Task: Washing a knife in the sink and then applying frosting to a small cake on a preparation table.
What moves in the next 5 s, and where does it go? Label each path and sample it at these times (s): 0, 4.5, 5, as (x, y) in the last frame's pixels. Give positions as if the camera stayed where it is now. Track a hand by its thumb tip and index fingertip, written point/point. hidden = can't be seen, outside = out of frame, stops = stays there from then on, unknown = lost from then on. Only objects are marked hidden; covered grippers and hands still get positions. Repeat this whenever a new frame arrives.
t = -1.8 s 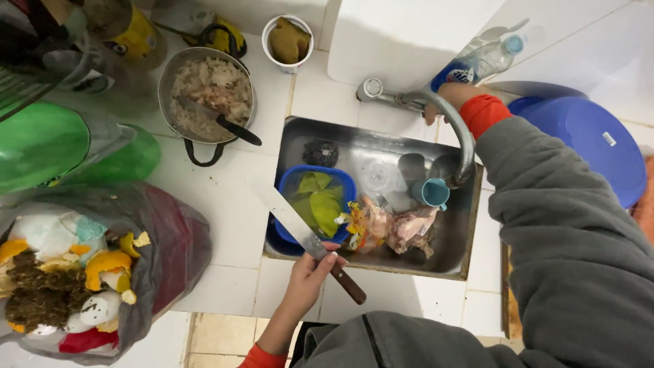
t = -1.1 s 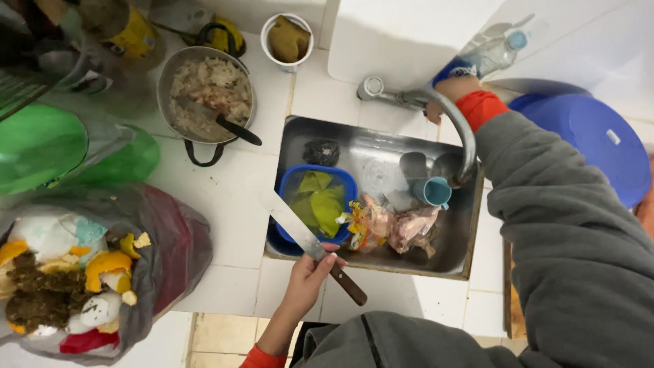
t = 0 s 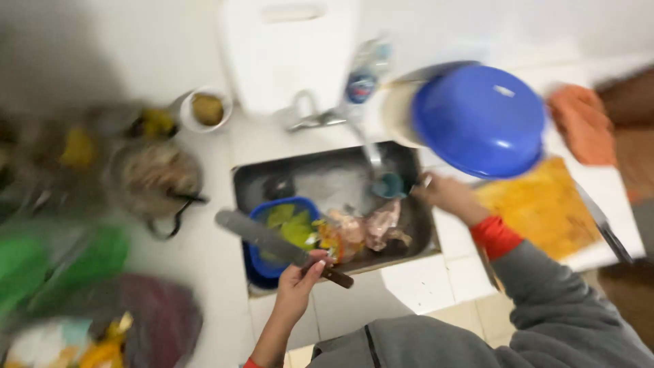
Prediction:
long knife with wooden handle: (284, 249) outside outside
left hand: (320, 264)/(324, 254) outside unknown
right hand: (414, 192)/(423, 180) outside outside

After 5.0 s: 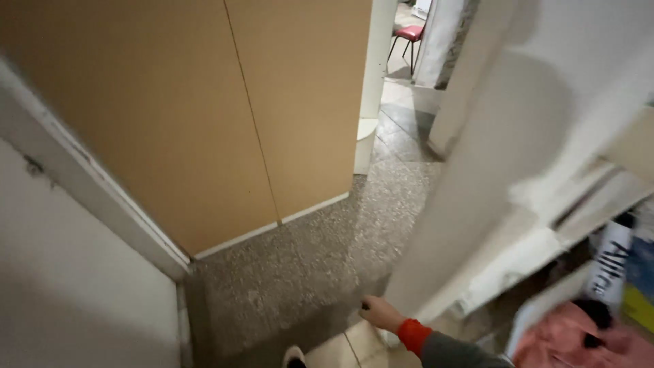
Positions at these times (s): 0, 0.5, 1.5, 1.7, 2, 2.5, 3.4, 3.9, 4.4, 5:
long knife with wooden handle: (365, 306) (351, 197) (460, 163) (488, 147) (529, 124) (593, 89) outside outside outside outside
right hand: (361, 312)/(363, 311) (355, 201)/(358, 205) (458, 165)/(460, 172) (479, 178)/(479, 186) (529, 158)/(524, 163) (591, 90)/(592, 93) outside outside outside outside

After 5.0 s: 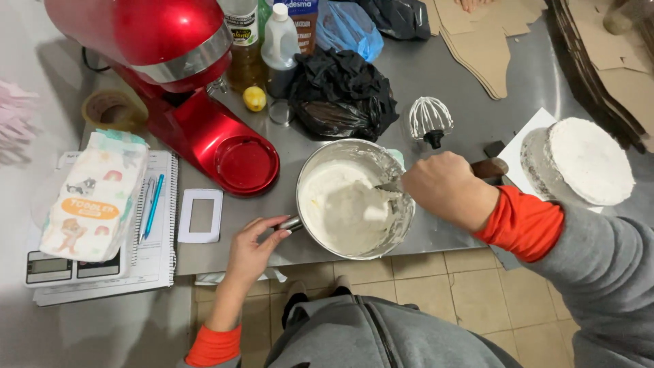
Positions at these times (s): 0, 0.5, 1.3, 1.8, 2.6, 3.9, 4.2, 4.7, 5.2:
long knife with wooden handle: (434, 179) (440, 188) (419, 201) (589, 198) outside (636, 166) (626, 126) (643, 146) (515, 151)
gray metal cake turntable: (501, 164) (501, 164) (501, 164) (501, 164) (499, 206) (504, 203) (504, 203) (503, 198) (502, 195)
left hand: (286, 232)/(284, 218) (287, 232)/(285, 216) (286, 233)/(283, 218) (399, 295)/(413, 280) (514, 210)/(513, 207) (514, 203)/(515, 197) (513, 201)/(514, 197) (508, 185)/(506, 181) (533, 233)/(519, 224)
right hand: (424, 186)/(431, 188) (432, 192)/(424, 191) (418, 208)/(405, 194) (609, 212)/(593, 197) outside/(642, 173) (645, 177)/(603, 164) (635, 143)/(601, 132) (642, 161)/(612, 148) (557, 155)/(493, 144)

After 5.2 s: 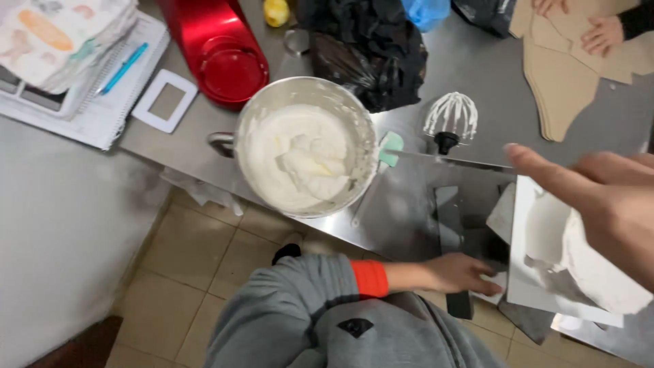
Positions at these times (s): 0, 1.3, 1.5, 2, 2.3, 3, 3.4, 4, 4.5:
long knife with wooden handle: (511, 169) (450, 167) (566, 204) outside outside outside outside outside outside
small white frosted cake on a square board: (582, 250) (565, 256) (584, 255) (588, 245) (587, 251) (588, 251) (582, 247) (588, 243) (591, 246)
gray metal cake turntable: (496, 240) (484, 250) (491, 238) (499, 238) (500, 241) (500, 239) (495, 239) (498, 234) (498, 234)
left hand: (496, 289)/(491, 274) (500, 319)/(506, 289) (498, 314)/(505, 285) (486, 284)/(497, 254) (484, 257)/(493, 238) stops
right hand: (561, 196)/(488, 148) (461, 175)/(453, 172) (585, 224)/(566, 205) outside outside/(642, 267) outside/(653, 266) outside/(623, 240) outside/(628, 214) (651, 228)/(623, 208)

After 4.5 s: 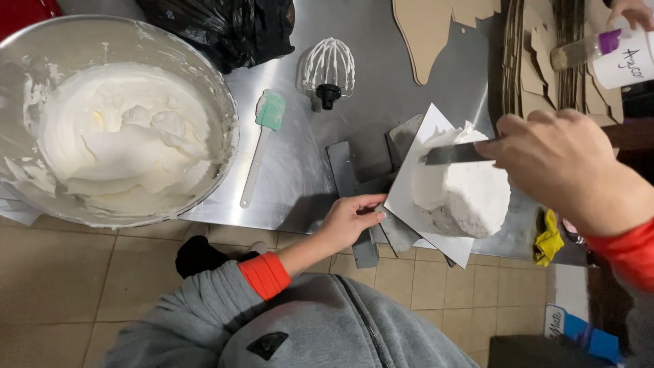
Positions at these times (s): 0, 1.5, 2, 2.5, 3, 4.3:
long knife with wooden handle: (516, 146) (312, 114) (229, 139) (354, 102) (536, 210) (511, 179)
small white frosted cake on a square board: (463, 184) (448, 210) (460, 158) (458, 195) (459, 200) (455, 200)
gray metal cake turntable: (388, 190) (390, 210) (384, 208) (387, 202) (386, 190) (384, 191)
left hand: (384, 215)/(388, 196) (391, 246)/(395, 226) (390, 247)/(397, 221) (379, 227)/(382, 203) (372, 176)/(373, 165) (388, 232)/(393, 239)
right hand: (503, 160)/(483, 144) (319, 114)/(262, 99) (198, 151)/(199, 144) (358, 115)/(348, 106) (571, 231)/(530, 208) (513, 190)/(479, 172)

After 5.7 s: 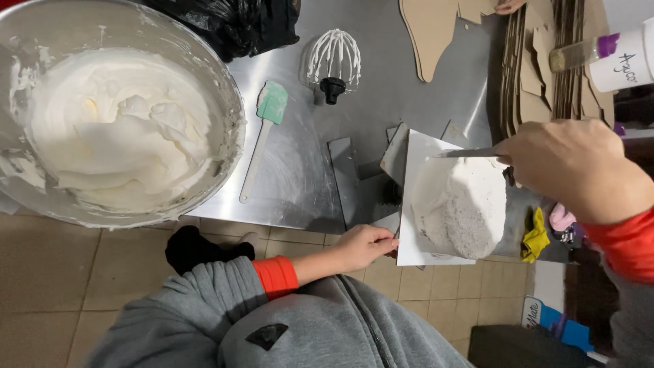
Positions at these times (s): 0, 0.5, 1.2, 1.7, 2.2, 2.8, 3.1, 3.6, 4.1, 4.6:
long knife with wooden handle: (516, 151) (513, 195) (519, 200) (293, 105) (221, 129) (532, 164) (537, 209) (517, 173) (515, 168) (497, 183)
small white frosted cake on a square board: (462, 202) (459, 206) (461, 211) (442, 233) (417, 228) (448, 208) (452, 209) (452, 207) stops
gray metal cake turntable: (391, 192) (390, 189) (387, 190) (378, 204) (372, 205) (368, 187) stops
left hand: (397, 243)/(394, 248) (386, 219)/(388, 226) (381, 208)/(381, 215) (382, 218)/(389, 210) (381, 209)/(390, 193) (371, 215)/(383, 201) (376, 218)/(387, 203) (384, 221)/(389, 211) (386, 227)/(390, 216) (387, 232)/(390, 219)
right hand: (530, 162)/(528, 167) (513, 208)/(490, 185) (541, 223)/(492, 187) (270, 115)/(217, 95) (177, 148)/(178, 133) (556, 190)/(522, 158) (556, 240)/(520, 209) (519, 194)/(496, 173) (516, 187)/(491, 162) (496, 197)/(475, 176)

